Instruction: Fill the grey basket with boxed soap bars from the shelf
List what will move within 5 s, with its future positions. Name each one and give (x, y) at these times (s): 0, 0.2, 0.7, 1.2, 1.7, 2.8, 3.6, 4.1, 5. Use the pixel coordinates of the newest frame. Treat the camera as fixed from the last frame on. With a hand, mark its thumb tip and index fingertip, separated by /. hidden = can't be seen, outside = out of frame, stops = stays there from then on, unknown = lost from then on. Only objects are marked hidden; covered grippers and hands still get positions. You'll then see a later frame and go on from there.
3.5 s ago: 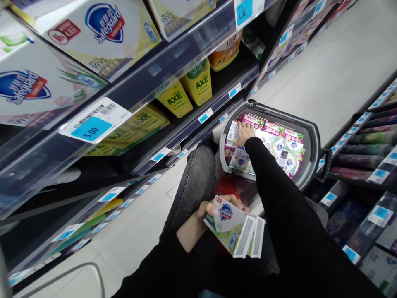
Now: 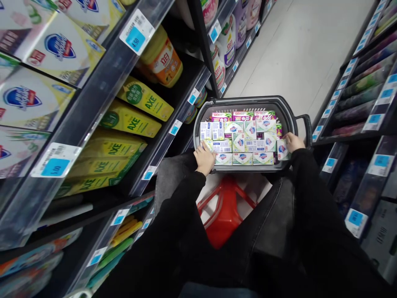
white and green Safeguard soap box: (283, 149) (283, 150) (284, 150) (293, 151) (290, 149) (289, 149) (289, 152) (289, 157) (285, 153)
white and green Safeguard soap box: (207, 147) (208, 147) (208, 147) (210, 146) (209, 143) (209, 148) (210, 147) (212, 154) hidden
left hand: (213, 152)/(201, 142) (213, 152)/(200, 144) (214, 152)/(201, 142) (215, 151)/(204, 141) (213, 149)/(203, 139) (212, 151)/(210, 141) (217, 147)/(214, 143) (214, 135)/(208, 125) (235, 134)/(236, 119)
right hand: (286, 137)/(282, 139) (286, 137)/(283, 140) (288, 137)/(284, 140) (302, 139)/(297, 141) (299, 138)/(294, 140) (298, 138)/(293, 140) (290, 139)/(288, 141) (287, 144)/(284, 145) (286, 140)/(283, 138)

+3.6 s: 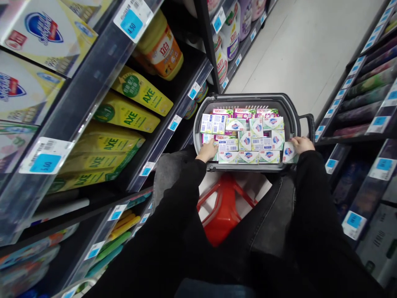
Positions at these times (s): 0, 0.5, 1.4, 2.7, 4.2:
left hand: (218, 145)/(214, 141) (214, 133)/(209, 122) (236, 132)/(238, 117) (258, 127)/(255, 114) (211, 161)/(213, 140)

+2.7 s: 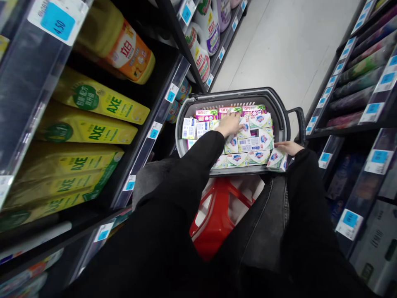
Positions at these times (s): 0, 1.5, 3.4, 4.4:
left hand: (244, 127)/(241, 113) (198, 168)/(199, 145) (223, 129)/(218, 120) (200, 170)/(199, 146)

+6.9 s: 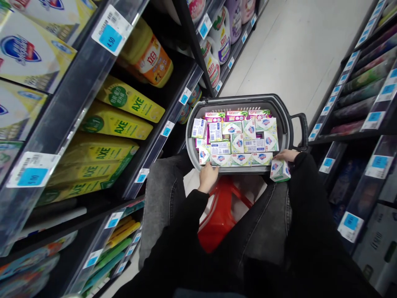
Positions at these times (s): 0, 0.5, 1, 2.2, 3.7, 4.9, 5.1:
white and green Safeguard soap box: (279, 169) (281, 162) (278, 159) (277, 156) (268, 135) (210, 116) (210, 116)
white and green Safeguard soap box: (282, 177) (284, 170) (282, 166) (282, 162) (269, 144) (266, 129) (266, 132)
left hand: (216, 166)/(211, 163) (207, 161)/(201, 157) (205, 152)/(200, 142) (206, 136)/(202, 123) (219, 142)/(212, 129) (217, 118)/(207, 111) (220, 120)/(206, 112)
right hand: (269, 158)/(269, 159) (281, 152)/(279, 155) (277, 148)/(275, 148) (279, 146)/(276, 146) (273, 132)/(273, 124) (259, 119)/(261, 119) (258, 122)/(261, 122)

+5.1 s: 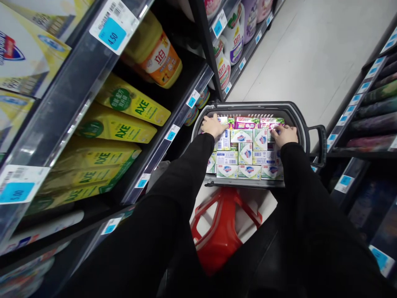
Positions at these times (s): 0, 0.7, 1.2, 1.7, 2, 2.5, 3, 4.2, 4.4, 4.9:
white and green Safeguard soap box: (278, 141) (281, 150) (282, 153) (282, 153) (282, 153) (282, 153) (282, 153) hidden hidden hidden
left hand: (230, 126)/(216, 117) (231, 127)/(217, 117) (227, 126)/(216, 115) (210, 158)/(203, 153) (213, 148)/(203, 142) (229, 123)/(208, 119) (229, 120)/(208, 115) (210, 147)/(206, 141) stops
right hand: (271, 131)/(273, 130) (280, 134)/(282, 128) (305, 164)/(301, 159) (288, 162)/(286, 161) (288, 160)/(288, 160) (286, 159)/(288, 160) (286, 158)/(289, 156) (228, 116)/(234, 119) (235, 137)/(239, 126) (238, 128)/(239, 116)

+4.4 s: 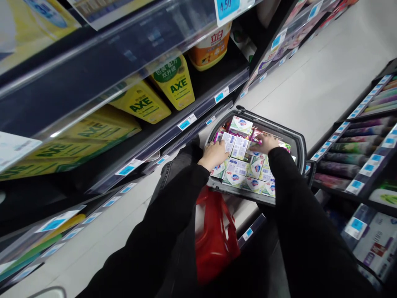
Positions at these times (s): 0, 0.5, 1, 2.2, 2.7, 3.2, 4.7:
right hand: (249, 148)/(254, 139) (255, 141)/(257, 130) (260, 140)/(262, 129) (257, 138)/(257, 126) (249, 140)/(248, 134) (256, 135)/(258, 128) (248, 127)/(251, 120)

